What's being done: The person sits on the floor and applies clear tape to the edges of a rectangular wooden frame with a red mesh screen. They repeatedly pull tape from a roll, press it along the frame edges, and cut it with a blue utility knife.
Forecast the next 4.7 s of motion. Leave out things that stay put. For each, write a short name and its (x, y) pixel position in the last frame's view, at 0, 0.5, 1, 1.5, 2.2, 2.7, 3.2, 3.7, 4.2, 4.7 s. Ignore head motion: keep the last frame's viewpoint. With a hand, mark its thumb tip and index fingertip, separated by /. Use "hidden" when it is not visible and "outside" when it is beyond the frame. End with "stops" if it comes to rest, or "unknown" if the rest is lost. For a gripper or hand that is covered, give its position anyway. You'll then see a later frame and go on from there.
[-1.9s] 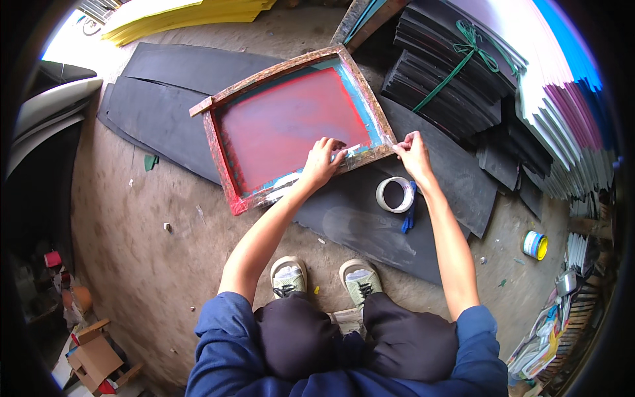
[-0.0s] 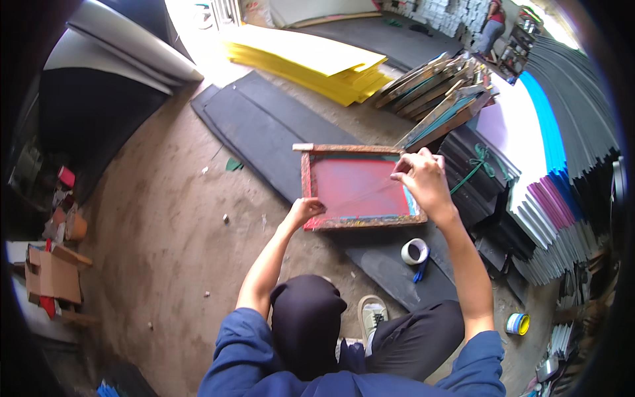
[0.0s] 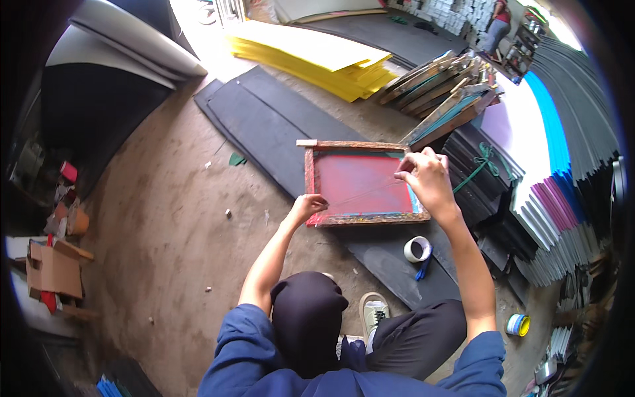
strip of clear tape: (361, 192) (368, 205) (375, 216) (436, 158) (460, 181) (435, 183) (387, 180) (369, 197) (362, 211) (365, 218)
left hand: (327, 208)/(326, 203) (329, 217)/(332, 202) (319, 220)/(321, 214) (393, 204)/(396, 172) (435, 213)/(440, 208) (360, 209)/(363, 203) (309, 184)/(310, 182) (305, 198)/(303, 200) (306, 204)/(300, 208) (313, 215)/(309, 208)
right hand: (399, 176)/(406, 172) (412, 190)/(418, 188) (445, 176)/(448, 173) (459, 115)/(466, 111) (488, 140)/(492, 137) (495, 143)/(497, 145) (459, 163)/(459, 165) (437, 187)/(437, 188) (422, 204)/(426, 205) (421, 212)/(424, 208)

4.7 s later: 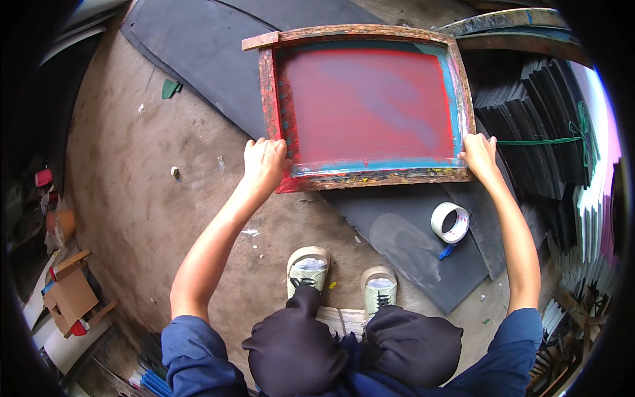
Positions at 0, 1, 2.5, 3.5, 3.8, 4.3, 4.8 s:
strip of clear tape: (375, 164) (375, 166) (379, 173) (379, 173) (381, 173) (360, 175) (380, 171)
left hand: (289, 163)/(280, 154) (290, 162)/(290, 155) (293, 188)/(304, 164) (305, 178)/(313, 170) (305, 179)/(310, 170) (343, 161)/(341, 145) (287, 191)/(316, 156)
right hand: (463, 156)/(468, 150) (462, 154)/(460, 149) (466, 182)/(459, 162) (457, 168)/(449, 164) (459, 169)/(452, 164) (383, 173)/(380, 166) (464, 181)/(452, 157)

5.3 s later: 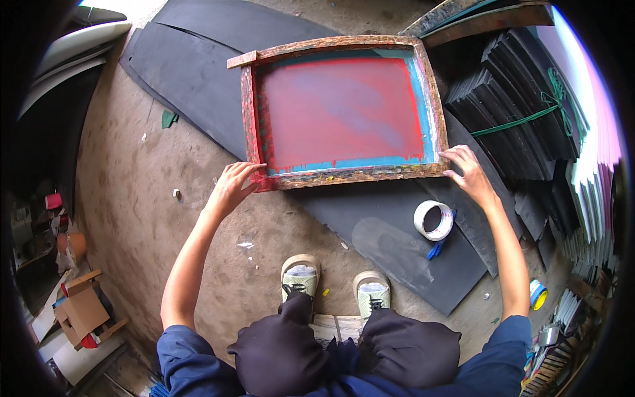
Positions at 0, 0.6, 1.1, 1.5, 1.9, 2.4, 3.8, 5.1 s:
left hand: (258, 187)/(264, 164) (263, 184)/(265, 176) (264, 194)/(270, 185) (257, 207)/(272, 188) (263, 213)/(273, 189) (259, 214)/(269, 189) (282, 193)/(280, 171) (276, 189)/(264, 166)
right hand: (447, 174)/(445, 154) (445, 169)/(444, 164) (445, 175)/(439, 169) (454, 178)/(444, 167) (297, 201)/(282, 174) (351, 202)/(336, 176) (397, 181)/(398, 161) (293, 198)/(281, 174)

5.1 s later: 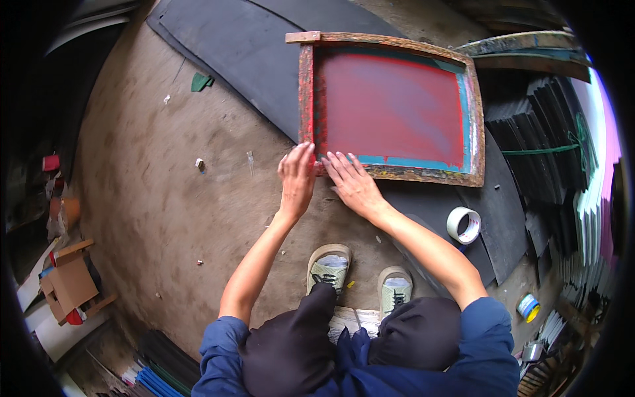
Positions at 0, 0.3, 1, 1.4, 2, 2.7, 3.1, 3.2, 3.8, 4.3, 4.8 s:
wooden frame with red mesh screen: (391, 108) (391, 108) (391, 108) (391, 108) (391, 108) (408, 86) (412, 3) outside (368, 72) (393, 97) (393, 113)
left hand: (320, 174)/(312, 147) (339, 187)/(339, 158) (440, 176)/(438, 167) (454, 182)/(465, 173) (403, 188)/(425, 170) (366, 156)/(358, 124) (363, 130)/(351, 101) (365, 145)/(359, 103) (256, 104)/(218, 92) (318, 133)/(299, 121) (325, 138)/(313, 117)
right hand: (335, 185)/(329, 159) (401, 195)/(402, 163) (470, 181)/(474, 168) (466, 176)/(477, 168) (468, 173)/(485, 160) (452, 133)/(490, 124) (367, 29)/(368, 47) (355, 34)/(375, 45) (491, 130)/(461, 113) (446, 139)/(453, 132) (463, 161)/(461, 145)

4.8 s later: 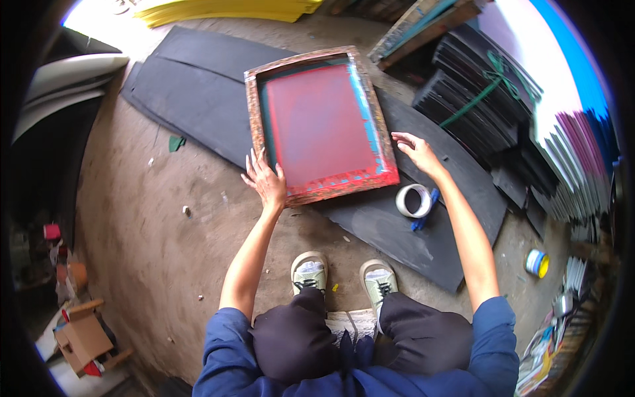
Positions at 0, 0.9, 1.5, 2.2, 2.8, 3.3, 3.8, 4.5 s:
roll of clear tape: (414, 200) (424, 178) (361, 166) (331, 164) (352, 181) (329, 171) (361, 193) (241, 192)
blue utility knife: (425, 214) (447, 193) (449, 158) (419, 193) stops
left hand: (278, 164)/(263, 150) (413, 202)/(417, 189) (362, 189)/(357, 166) (326, 190)/(320, 173) (332, 219)/(331, 181) (335, 177)/(326, 168) (369, 212)/(350, 182) (251, 182)/(230, 175)
right hand: (401, 146)/(395, 134) (446, 204)/(453, 174) (448, 156)/(447, 143) (398, 165)/(393, 138) (399, 160)/(395, 142) (393, 156)/(401, 152) (421, 156)/(422, 153) (473, 144)/(471, 144)

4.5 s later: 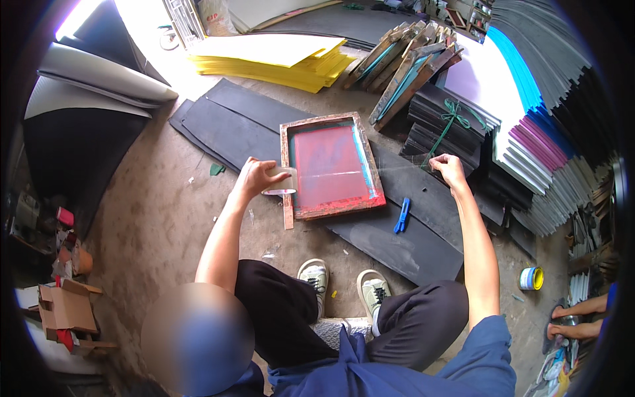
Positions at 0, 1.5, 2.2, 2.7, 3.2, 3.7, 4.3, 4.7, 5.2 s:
roll of clear tape: (280, 181) (252, 216) (256, 221) (268, 227) stops
blue utility knife: (402, 215) (402, 215) (402, 215) (402, 215) (406, 211) (403, 198) (303, 213) (303, 212) (306, 223)
left hand: (287, 175)/(273, 172) (258, 204)/(250, 212) (264, 210)/(258, 217) (274, 216)/(266, 223) (302, 213)/(287, 212) (303, 212)/(291, 212) stops
right hand: (431, 161)/(431, 162) (379, 204)/(392, 200) (382, 205)/(396, 204) (388, 196)/(400, 197) (404, 210)/(416, 208) (400, 209)/(402, 205) (304, 223)/(311, 221) (305, 222)/(311, 222) (307, 235)/(313, 234)

